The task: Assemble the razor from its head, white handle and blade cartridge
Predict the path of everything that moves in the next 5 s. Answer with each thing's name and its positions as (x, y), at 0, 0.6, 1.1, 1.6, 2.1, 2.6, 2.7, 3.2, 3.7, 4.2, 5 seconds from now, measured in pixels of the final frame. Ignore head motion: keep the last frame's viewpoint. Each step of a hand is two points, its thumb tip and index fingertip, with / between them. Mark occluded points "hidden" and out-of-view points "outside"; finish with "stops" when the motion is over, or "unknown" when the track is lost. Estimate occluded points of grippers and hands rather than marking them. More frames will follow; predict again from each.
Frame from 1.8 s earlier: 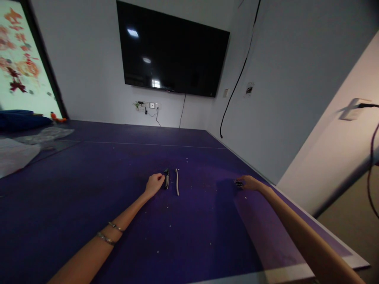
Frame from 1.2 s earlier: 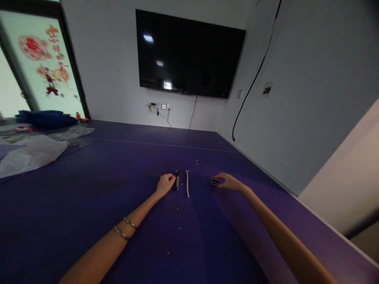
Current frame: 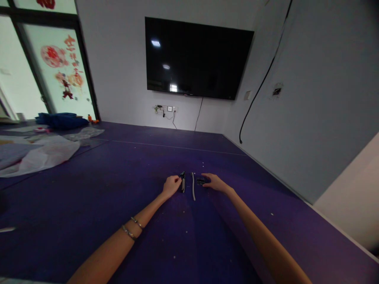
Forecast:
black and silver razor: (183, 183) (183, 183) (183, 183) (183, 183) (183, 183) (183, 183) (183, 183) (184, 180) (175, 172) (175, 176) (178, 170)
left hand: (180, 179)/(180, 185) (180, 178)/(180, 185) (171, 175)/(172, 174) (169, 177)/(170, 173) (169, 177)/(170, 173) (177, 176)/(177, 177) (185, 179)/(181, 179) (186, 178)/(185, 178) (178, 168)/(178, 169) (178, 171)/(176, 173) (179, 165)/(183, 169)
right hand: (204, 185)/(200, 175) (204, 185)/(201, 175) (216, 184)/(212, 179) stops

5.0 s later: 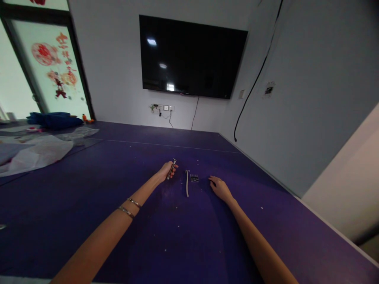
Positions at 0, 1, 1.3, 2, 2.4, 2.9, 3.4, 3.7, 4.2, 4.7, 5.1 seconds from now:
black and silver razor: (172, 168) (181, 167) (181, 168) (181, 165) (181, 167) stops
long white handle: (187, 183) (187, 183) (187, 183) (198, 157) (196, 162) (196, 162) (194, 164) (197, 164) (198, 164) (200, 164) (203, 165)
left hand: (174, 163)/(177, 167) (183, 166)/(182, 164) (185, 167)/(183, 165) (187, 169)/(183, 166) (185, 172)/(183, 168) (186, 172)/(183, 168) (187, 172)/(185, 169) stops

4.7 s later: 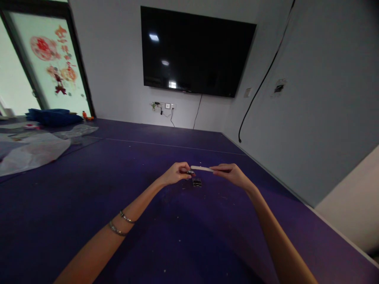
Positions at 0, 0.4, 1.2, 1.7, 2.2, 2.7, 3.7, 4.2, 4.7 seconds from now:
long white handle: (205, 169) (208, 171) (204, 171) (204, 169) (200, 173) (206, 160) (198, 175) stops
left hand: (192, 178)/(189, 174) (193, 178)/(190, 173) (192, 179)/(190, 174) (192, 179)/(189, 175) (192, 180)/(189, 176) (193, 177)/(189, 174) (186, 167)/(186, 168) (188, 169)/(189, 170) (189, 172)/(190, 173)
right hand: (214, 173)/(209, 169) (216, 175)/(211, 171) (214, 174)/(209, 171) (214, 173)/(209, 170) (212, 174)/(207, 170) (214, 168)/(209, 160) (201, 183)/(198, 172) stops

